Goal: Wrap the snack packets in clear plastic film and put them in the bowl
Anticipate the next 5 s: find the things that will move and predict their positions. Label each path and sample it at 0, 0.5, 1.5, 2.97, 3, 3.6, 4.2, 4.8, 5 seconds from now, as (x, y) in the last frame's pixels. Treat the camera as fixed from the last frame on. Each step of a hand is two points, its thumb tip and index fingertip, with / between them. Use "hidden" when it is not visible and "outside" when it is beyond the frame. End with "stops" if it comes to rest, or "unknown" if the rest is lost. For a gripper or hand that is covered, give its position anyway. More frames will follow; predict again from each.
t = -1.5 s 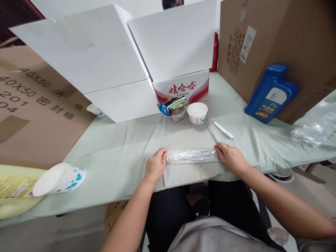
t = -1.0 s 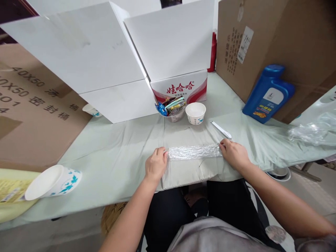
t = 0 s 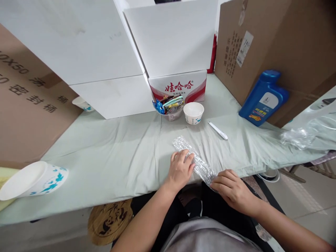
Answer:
clear plastic film sheet: (195, 161) (190, 153) (190, 145) (182, 140) (182, 140) (179, 135) (180, 124) hidden hidden
small white paper cup: (193, 113) (193, 113) (193, 113) (193, 113) (193, 113) (193, 113) (193, 113) (211, 102) (218, 95)
left hand: (192, 163)/(195, 157) (187, 167)/(195, 170) (183, 141)/(175, 136) (181, 136)/(183, 134) (181, 135)/(183, 134) (181, 135)/(178, 132) (173, 127)/(173, 130) (178, 132)/(176, 133) (179, 132)/(177, 134)
right hand: (219, 188)/(210, 188) (186, 147)/(185, 148) (183, 132)/(186, 129) (182, 134)/(180, 134) (182, 134)/(181, 133) (181, 137)/(179, 132) (186, 127)/(181, 126) (212, 108)/(212, 106) (220, 99)/(221, 94)

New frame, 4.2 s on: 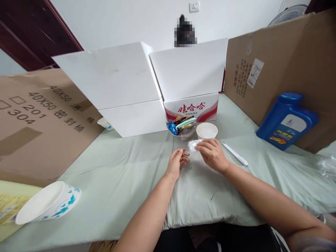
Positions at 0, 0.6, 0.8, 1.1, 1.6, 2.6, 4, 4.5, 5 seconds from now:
small white paper cup: (207, 132) (225, 121) (232, 114) (224, 100) stops
clear bowl of snack packets: (182, 127) (182, 127) (182, 127) (182, 127) (199, 127) (232, 109) stops
small white paper cup: (105, 124) (105, 124) (105, 124) (105, 124) (105, 124) (105, 124) (105, 124) (100, 131) (95, 138)
left hand: (186, 149)/(185, 151) (191, 154)/(189, 155) (192, 154)/(190, 156) (193, 156)/(191, 157) (193, 157)/(191, 157) (198, 163)/(200, 161) unknown
right hand: (200, 149)/(194, 147) (226, 127)/(226, 125) (234, 118)/(234, 113) (204, 125)/(202, 120) (212, 132)/(212, 129) (211, 126)/(212, 121) (169, 155)/(166, 156) stops

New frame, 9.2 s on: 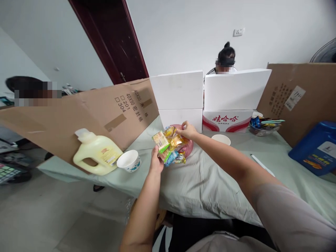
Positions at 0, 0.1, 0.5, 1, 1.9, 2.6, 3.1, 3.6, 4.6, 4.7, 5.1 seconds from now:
pink plastic bowl: (181, 143) (181, 143) (182, 138) (189, 135) (210, 134) (212, 138) (214, 140) stops
pile of colorful snack packets: (171, 146) (171, 147) (172, 148) (174, 147) (173, 145) (175, 144) (186, 148) stops
small red snack packet: hidden hidden hidden hidden hidden hidden (192, 142) (226, 175) (222, 175) (221, 175) (223, 177)
clear plastic film sheet: hidden hidden hidden hidden hidden hidden hidden (229, 173) (226, 174) (225, 173) (224, 183)
white utility knife: (262, 165) (262, 165) (262, 165) (262, 165) (262, 165) (262, 165) (250, 161) (251, 161) (273, 172) stops
right hand: (176, 132)/(182, 127) (175, 132)/(182, 126) (175, 131)/(182, 124) (182, 126)/(190, 121) (213, 126)/(221, 126) (227, 133)/(226, 135) (243, 157)/(241, 156) (255, 166)/(251, 163) (234, 179)/(233, 166) (234, 176)/(233, 169) (264, 195)/(256, 198)

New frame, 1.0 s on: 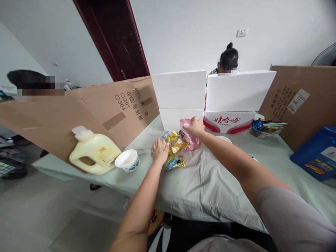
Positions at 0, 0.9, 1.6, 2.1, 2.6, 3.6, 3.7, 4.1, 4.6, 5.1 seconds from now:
pink plastic bowl: (190, 135) (211, 135) (213, 139) (216, 141) stops
pile of colorful snack packets: (174, 148) (173, 146) (174, 145) (185, 149) stops
small red snack packet: hidden hidden hidden (193, 143) (227, 177) (223, 178) (222, 177) (224, 180) (224, 180) (218, 181)
clear plastic film sheet: hidden hidden hidden hidden (230, 175) (228, 177) (227, 176) (225, 186) (225, 195) (226, 200)
white utility knife: (256, 160) (256, 160) (256, 160) (253, 163) (252, 164) (276, 177) stops
left hand: (168, 143)/(160, 139) (190, 147)/(191, 142) (189, 150)/(191, 142) (193, 148)/(193, 142) (228, 181)/(227, 172) (219, 172)/(219, 171) (214, 169)/(214, 170) (193, 183)/(193, 180) (229, 221)/(227, 223) (217, 194)/(214, 191)
right hand: (184, 126)/(191, 121) (215, 127)/(222, 127) (228, 134)/(227, 136) (244, 160)/(243, 159) (257, 169)/(252, 165) (236, 183)/(235, 169) (236, 179)/(234, 172) (266, 200)/(258, 203) (245, 188)/(236, 173) (224, 189)/(218, 171)

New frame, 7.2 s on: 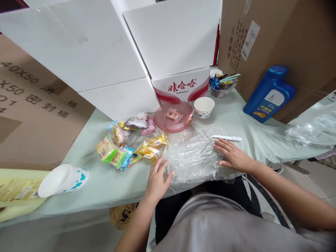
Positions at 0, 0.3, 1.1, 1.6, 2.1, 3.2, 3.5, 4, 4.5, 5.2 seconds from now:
clear plastic film sheet: (194, 160) (195, 159) (199, 155) (199, 154) (200, 153) (198, 156) (200, 155) (202, 157) (203, 156) (210, 161)
left hand: (173, 173)/(171, 161) (173, 183)/(178, 182) (172, 153)/(171, 151) (184, 160)/(185, 160) (188, 165)/(188, 153) (173, 176)/(176, 175) (176, 173)/(178, 174) (175, 155)/(176, 156) (178, 152)/(176, 149) (211, 182)/(216, 165)
right hand: (217, 166)/(212, 148) (227, 180)/(216, 168) (225, 146)/(225, 139) (225, 147)/(219, 145) (223, 146)/(216, 141) (232, 165)/(226, 165) (233, 158)/(227, 157) (229, 151)/(227, 151) (228, 148)/(230, 145) (218, 156)/(220, 156)

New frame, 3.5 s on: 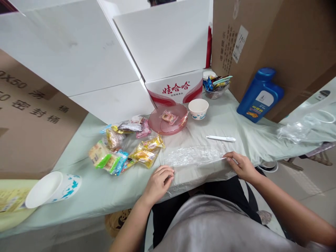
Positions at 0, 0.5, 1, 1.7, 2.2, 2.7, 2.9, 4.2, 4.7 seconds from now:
clear plastic film sheet: (195, 156) (198, 159) (199, 157) (205, 163) (193, 158) (190, 158) (193, 161) (192, 157) (196, 155)
left hand: (172, 176)/(174, 177) (171, 157)/(172, 158) (174, 154)/(172, 152) (207, 183)/(212, 166) (206, 179)/(208, 166) (203, 179)/(205, 167) (192, 170)/(195, 162) (187, 167)/(194, 165) (192, 168)/(195, 164)
right hand: (227, 158)/(222, 158) (224, 152)/(222, 151) (223, 148)/(225, 145) (212, 158)/(214, 157) (178, 145)/(181, 149) (186, 143)/(181, 144) (186, 143)/(181, 144) (193, 150)/(193, 150) (201, 144)/(199, 140)

